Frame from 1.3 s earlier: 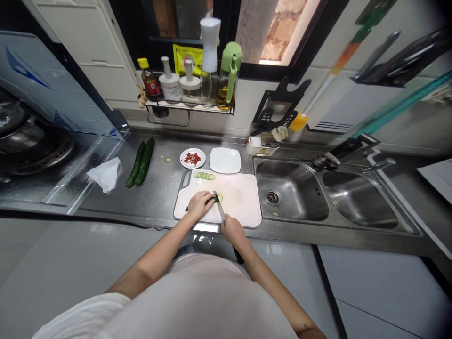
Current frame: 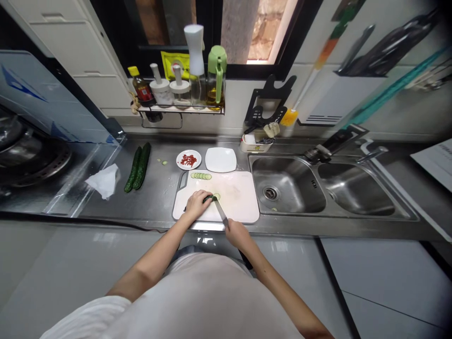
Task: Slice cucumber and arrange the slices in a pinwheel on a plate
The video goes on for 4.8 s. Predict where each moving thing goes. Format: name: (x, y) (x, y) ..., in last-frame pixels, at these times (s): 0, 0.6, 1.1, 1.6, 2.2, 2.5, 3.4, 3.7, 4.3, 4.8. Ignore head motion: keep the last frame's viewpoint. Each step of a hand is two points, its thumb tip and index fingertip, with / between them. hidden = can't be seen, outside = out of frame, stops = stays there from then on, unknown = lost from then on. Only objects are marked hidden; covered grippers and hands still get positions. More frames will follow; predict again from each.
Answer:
kitchen knife with black handle: (224, 218) (232, 218) (235, 201) (235, 199) stops
cut cucumber piece: (201, 202) (202, 201) (201, 196) (201, 196) (201, 196) (201, 196) (201, 196) (201, 196) (202, 190) (203, 188)
thin cucumber slice: (217, 197) (217, 197) (217, 196) (217, 195) (213, 180) (212, 178) stops
left hand: (211, 198)/(213, 195) (211, 198)/(212, 194) (219, 195)/(219, 191) (218, 195)/(217, 194) (210, 179)/(213, 177) (210, 177)/(211, 172) (211, 179)/(211, 178) (211, 179)/(213, 180) (213, 191)/(213, 190) (208, 194)/(209, 194)
right hand: (229, 226)/(227, 226) (236, 226)/(235, 227) (237, 208)/(238, 206) stops

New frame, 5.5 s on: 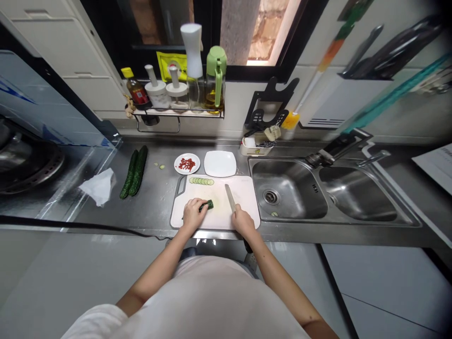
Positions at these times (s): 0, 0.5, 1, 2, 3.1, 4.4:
kitchen knife with black handle: (232, 204) (229, 206) (221, 210) (217, 210) stops
right hand: (236, 213)/(235, 211) (234, 215)/(232, 214) (224, 217)/(224, 215) (221, 218)/(220, 215) stops

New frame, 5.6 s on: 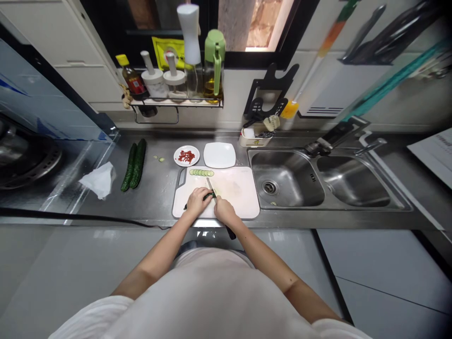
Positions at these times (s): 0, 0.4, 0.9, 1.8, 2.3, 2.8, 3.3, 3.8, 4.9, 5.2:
kitchen knife with black handle: (215, 198) (215, 196) (217, 201) (215, 195) (216, 196) (223, 195) (237, 196) stops
thin cucumber slice: hidden (216, 192) (216, 192) (216, 192) (216, 192) (216, 192) (217, 192) (217, 192) (214, 174) (214, 173)
left hand: (211, 195)/(213, 193) (211, 195)/(213, 193) (212, 195)/(213, 193) (211, 195)/(213, 193) (211, 196)/(213, 194) (209, 192)/(212, 185) (215, 192)/(214, 190) (216, 192)/(216, 189) (211, 173)/(212, 172) (215, 175)/(214, 175)
right hand: (218, 204)/(216, 200) (217, 205)/(217, 201) (221, 210)/(219, 207) (218, 201)/(216, 197) (222, 205)/(218, 199) (225, 200)/(222, 197) (238, 199)/(235, 197) (241, 202)/(238, 203) stops

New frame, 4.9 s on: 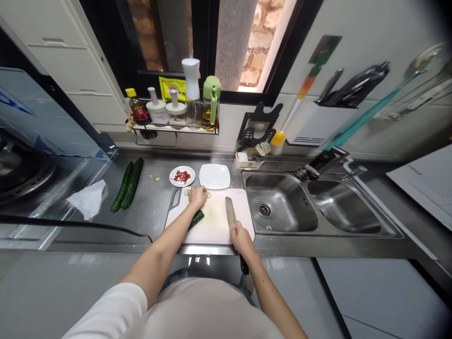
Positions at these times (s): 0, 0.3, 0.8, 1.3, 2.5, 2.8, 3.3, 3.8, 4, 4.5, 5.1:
kitchen knife with black handle: (232, 220) (232, 220) (230, 218) (230, 217) (228, 217) (227, 218) (228, 217) (229, 217) (228, 217) (227, 219) (217, 227)
cut cucumber piece: (196, 219) (196, 219) (194, 220) (191, 217) (164, 202) (164, 203) (163, 208) stops
thin cucumber slice: (208, 195) (208, 195) (208, 194) (208, 194) (208, 194) (208, 194) (207, 195) (209, 194) (208, 196) (200, 209) (197, 210)
left hand: (205, 194)/(206, 193) (208, 196)/(208, 196) (197, 226)/(196, 212) (190, 223)/(192, 211) (169, 205)/(161, 198) (175, 205)/(169, 196) (207, 196)/(206, 191) (206, 195)/(207, 192) (205, 195)/(207, 195) (198, 208)/(198, 206) (193, 206)/(194, 204)
right hand: (234, 227)/(233, 227) (234, 226)/(232, 226) (233, 227)/(231, 226) (232, 227)/(231, 226) (231, 227)/(230, 225) (231, 227)/(230, 225) (231, 227)/(230, 225) (232, 228)/(230, 226) (231, 227)/(230, 226) (229, 227)/(229, 227) (221, 233)/(222, 234)

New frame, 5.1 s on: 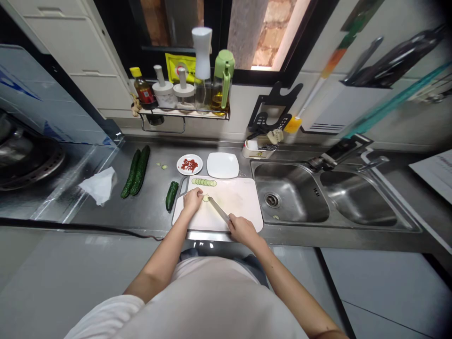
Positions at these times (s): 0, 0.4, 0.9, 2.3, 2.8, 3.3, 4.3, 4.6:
kitchen knife with black handle: (225, 216) (224, 215) (223, 212) (220, 209) (220, 206) (221, 207) (237, 210) (237, 210)
right hand: (230, 222)/(230, 222) (229, 221)/(229, 221) (230, 219)/(228, 219) (228, 216)/(225, 215) (229, 212)/(225, 211) (232, 213)/(227, 212) (241, 216)/(241, 217) (241, 217)/(241, 218)

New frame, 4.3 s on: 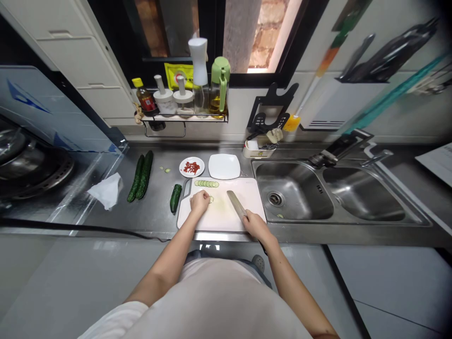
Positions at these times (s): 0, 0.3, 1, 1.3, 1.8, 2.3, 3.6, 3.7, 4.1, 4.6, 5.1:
kitchen knife with black handle: (240, 210) (240, 210) (241, 210) (241, 210) (241, 210) (240, 209) (232, 217) (232, 217) (229, 215) (227, 212) (227, 212)
thin cucumber slice: (215, 185) (215, 185) (215, 185) (216, 185) (216, 186) (215, 199) stops
thin cucumber slice: (210, 200) (202, 194) (200, 193) stops
left hand: (208, 198)/(208, 198) (200, 193)/(200, 193) (204, 187)/(205, 186) (215, 186)/(215, 182) (212, 186)/(215, 184) (211, 199)/(212, 198) stops
right hand: (244, 216)/(244, 217) (244, 216)/(244, 218) (245, 216)/(244, 217) (245, 216)/(244, 217) (245, 216)/(243, 217) (244, 215)/(243, 217) (238, 224)/(237, 222) (238, 224)/(236, 222) (238, 225)/(234, 221) (235, 221)/(231, 217) (235, 221)/(231, 216)

